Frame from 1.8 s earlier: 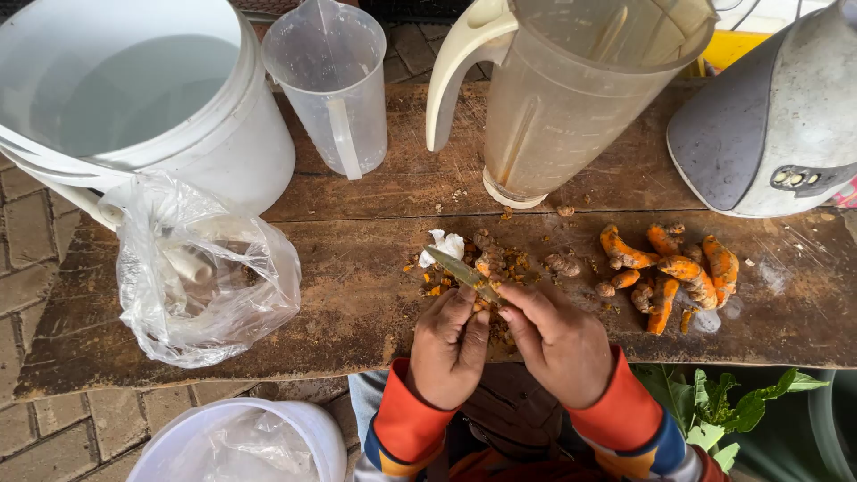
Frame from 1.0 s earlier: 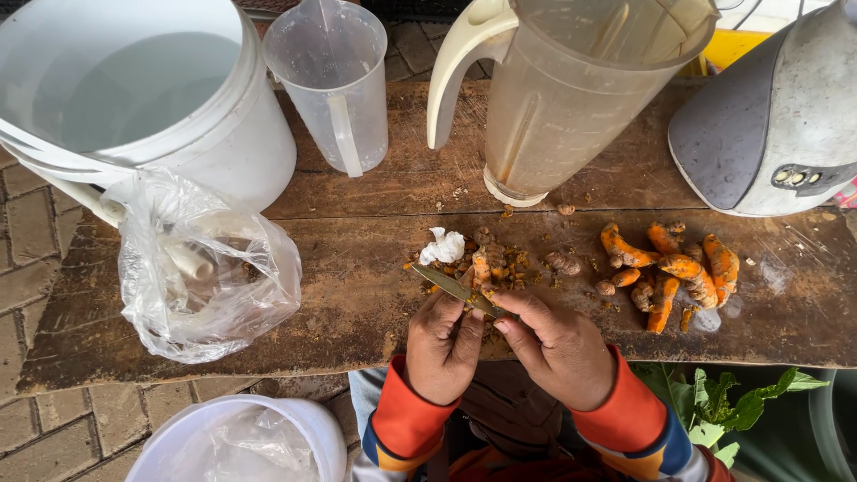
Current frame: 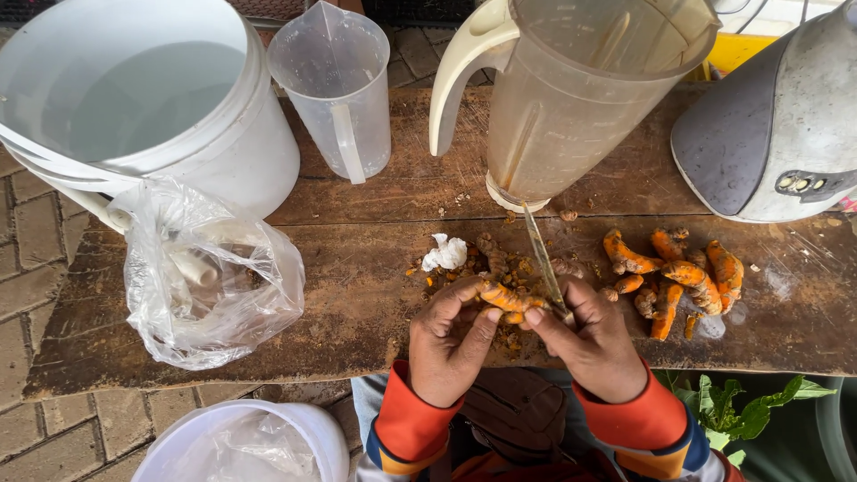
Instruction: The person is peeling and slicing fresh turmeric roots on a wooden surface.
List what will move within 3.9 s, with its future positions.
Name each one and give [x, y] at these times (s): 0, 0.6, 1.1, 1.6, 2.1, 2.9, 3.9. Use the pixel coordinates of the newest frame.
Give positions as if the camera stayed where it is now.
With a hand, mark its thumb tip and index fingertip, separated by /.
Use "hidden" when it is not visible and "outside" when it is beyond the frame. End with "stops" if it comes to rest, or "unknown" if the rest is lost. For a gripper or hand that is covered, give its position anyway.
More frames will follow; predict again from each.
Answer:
small knife: [546, 265] [478, 318] [482, 303] [492, 283] [499, 277] [495, 276] [490, 276]
branched turmeric root: [509, 301] [488, 313] [483, 310] [489, 310] [494, 307] stops
left hand: [493, 312]/[488, 283] [486, 329]/[486, 304] [492, 318]/[490, 302] [501, 318]/[495, 294] [501, 319]/[495, 292] [487, 315]/[467, 260] [487, 314]/[483, 274]
right hand: [531, 312]/[532, 312] [518, 347]/[516, 291] [526, 339]/[518, 301] [530, 324]/[522, 294] [535, 320]/[522, 295] [533, 320]/[525, 292] [526, 323]/[518, 292]

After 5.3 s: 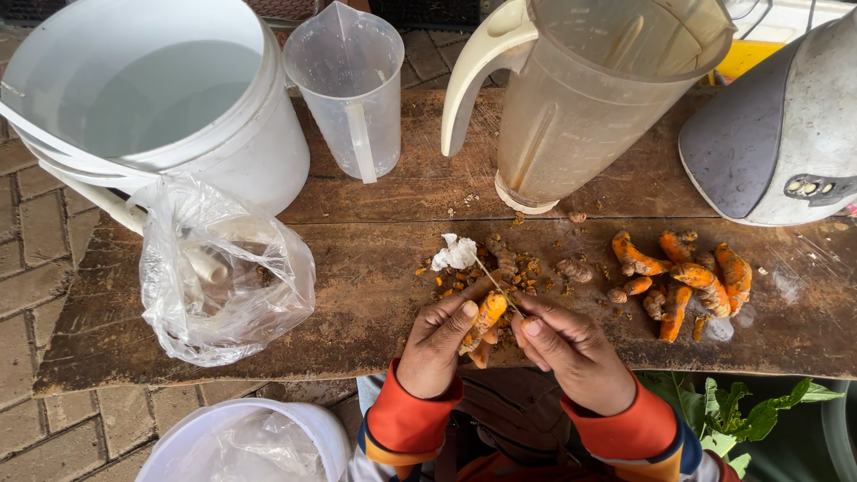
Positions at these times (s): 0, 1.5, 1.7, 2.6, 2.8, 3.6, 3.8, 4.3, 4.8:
small knife: [499, 289] [475, 307] [481, 299] [497, 279] [504, 290] [486, 328] [480, 322] [474, 320] [522, 272]
branched turmeric root: [483, 321] [487, 290] [484, 296] [501, 312] [496, 308] [482, 305] [479, 302] [475, 301] [476, 293]
left hand: [468, 304]/[495, 282] [479, 318]/[479, 293] [478, 315]/[479, 292] [496, 323]/[501, 301] [489, 317]/[490, 281] [494, 330]/[482, 282] [488, 327]/[477, 279] [486, 326]/[476, 279] [484, 319]/[474, 286]
right hand: [531, 324]/[505, 293] [513, 340]/[514, 292] [523, 337]/[518, 298] [537, 317]/[521, 294] [546, 328]/[532, 286] [536, 353]/[523, 321] [526, 347]/[516, 317] [526, 346]/[511, 318] [561, 320]/[548, 292]

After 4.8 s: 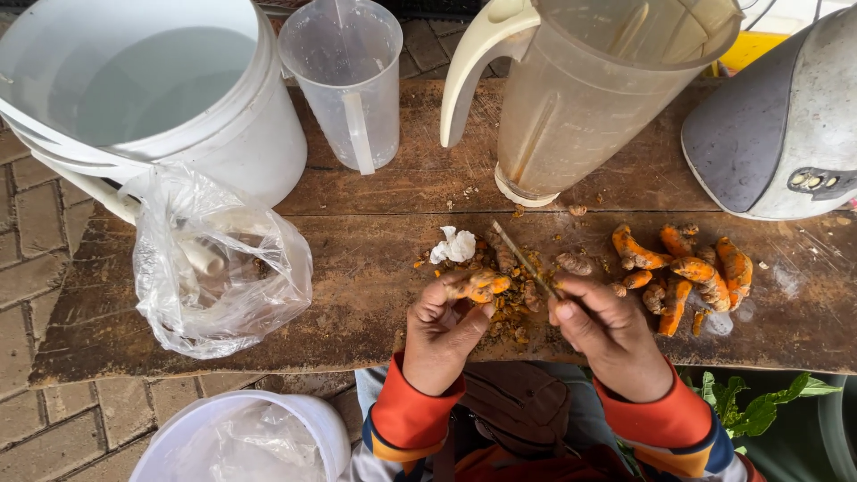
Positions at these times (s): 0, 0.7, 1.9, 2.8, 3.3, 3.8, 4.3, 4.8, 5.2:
small knife: [526, 264] [489, 317] [486, 311] [503, 290] [478, 294] [495, 279] [518, 276] [487, 321] [477, 299]
branched turmeric root: [479, 285] [508, 322] [509, 313] [502, 314] [486, 322] [497, 314] [481, 296] [490, 298] [489, 297]
left hand: [488, 311]/[478, 278] [494, 324]/[507, 327] [500, 325]/[502, 333] [494, 318]/[501, 280] [466, 311]/[483, 289] [485, 308]/[498, 294] [470, 313]/[471, 278] [475, 316]/[480, 288] [476, 309]/[478, 286]
right hand: [565, 312]/[552, 284] [538, 332]/[519, 290] [532, 331]/[522, 283] [550, 319]/[535, 270] [521, 318]/[513, 282] [535, 311]/[524, 281] [560, 320]/[535, 290] [535, 345]/[523, 307] [518, 331]/[524, 300]

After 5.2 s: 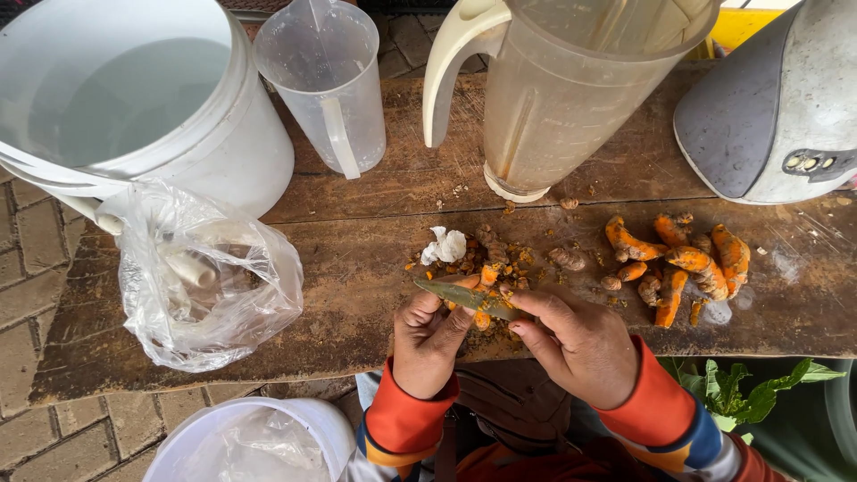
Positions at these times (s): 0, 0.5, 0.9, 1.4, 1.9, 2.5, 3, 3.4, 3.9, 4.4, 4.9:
small knife: [471, 299] [480, 299] [480, 286] [484, 272] [488, 275] [487, 263] [466, 307] [477, 285] [493, 286] [469, 305] [486, 293]
left hand: [471, 308]/[473, 284] [472, 310]/[477, 288] [477, 314]/[483, 294] [476, 319]/[477, 283] [475, 314]/[470, 278] [489, 322]/[490, 295] [496, 328]/[500, 290] [498, 323]/[502, 300] [496, 323]/[500, 288] [484, 320]/[473, 286] [488, 317]/[477, 298]
right hand: [514, 329]/[519, 298] [526, 330]/[517, 303] [527, 321]/[522, 298] [528, 322]/[516, 285] [531, 323]/[528, 275] [521, 299]/[521, 266] [511, 334]/[504, 290] [521, 322]/[512, 290] [534, 326]/[513, 300] [515, 336]/[514, 293] [529, 333]/[522, 293]

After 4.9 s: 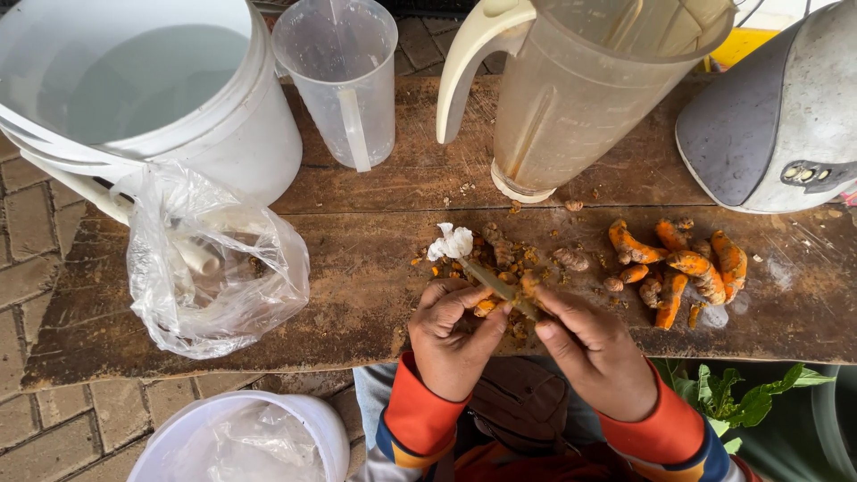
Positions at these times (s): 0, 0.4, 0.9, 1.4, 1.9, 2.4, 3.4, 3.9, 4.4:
small knife: [501, 288] [516, 262] [591, 263] [690, 232] [765, 275] [624, 272] [571, 244] [520, 276] [483, 298]
branched turmeric root: [493, 303] [494, 294] [554, 290] [680, 262] [697, 266] stops
knobby brown turmeric root: [498, 242] [498, 242] [498, 242] [498, 242] [498, 242] [498, 242] [485, 231] [475, 277] [474, 276]
left hand: [503, 311]/[493, 292] [502, 311]/[490, 285] [513, 354]/[518, 305] [432, 280]/[426, 253] [470, 206]/[517, 193] [445, 223]/[450, 208] [483, 241]/[479, 213] [466, 279]/[474, 260] [476, 298]/[464, 263]
right hand: [543, 328]/[537, 289] [555, 313]/[543, 284] [564, 307]/[568, 295] [687, 267]/[706, 253] [718, 312]/[736, 289] [625, 291]/[632, 288] [591, 292]/[606, 242] [558, 323]/[553, 281] [517, 331]/[510, 279]

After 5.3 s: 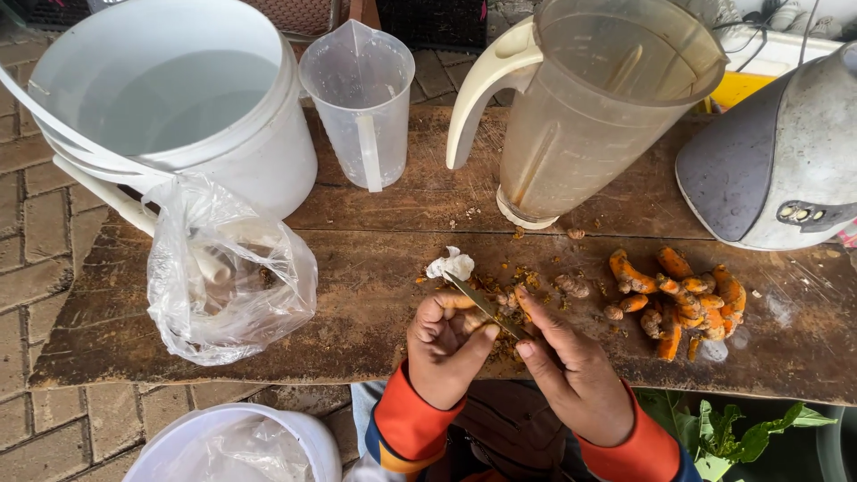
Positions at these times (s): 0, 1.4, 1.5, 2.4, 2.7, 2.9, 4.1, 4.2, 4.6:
small knife: [485, 307] [489, 304] [490, 304] [506, 285] [492, 306] [486, 304] [497, 306] [497, 308] [515, 286]
knobby brown turmeric root: [482, 315] [503, 300] [506, 303] [511, 318] [505, 307] [498, 303] [516, 305] [514, 305] [521, 322]
left hand: [489, 333]/[473, 306] [503, 338]/[495, 297] [504, 341]/[495, 305] [516, 354]/[503, 316] [511, 343]/[495, 304] [509, 339]/[500, 302] [513, 338]/[515, 307] stops
right hand: [522, 348]/[523, 292] [526, 344]/[534, 287] [526, 342]/[533, 286] [536, 333]/[534, 288] [530, 343]/[531, 289] [522, 342]/[528, 286] [534, 340]/[534, 290] [532, 340]/[532, 292] [545, 328]/[537, 291]

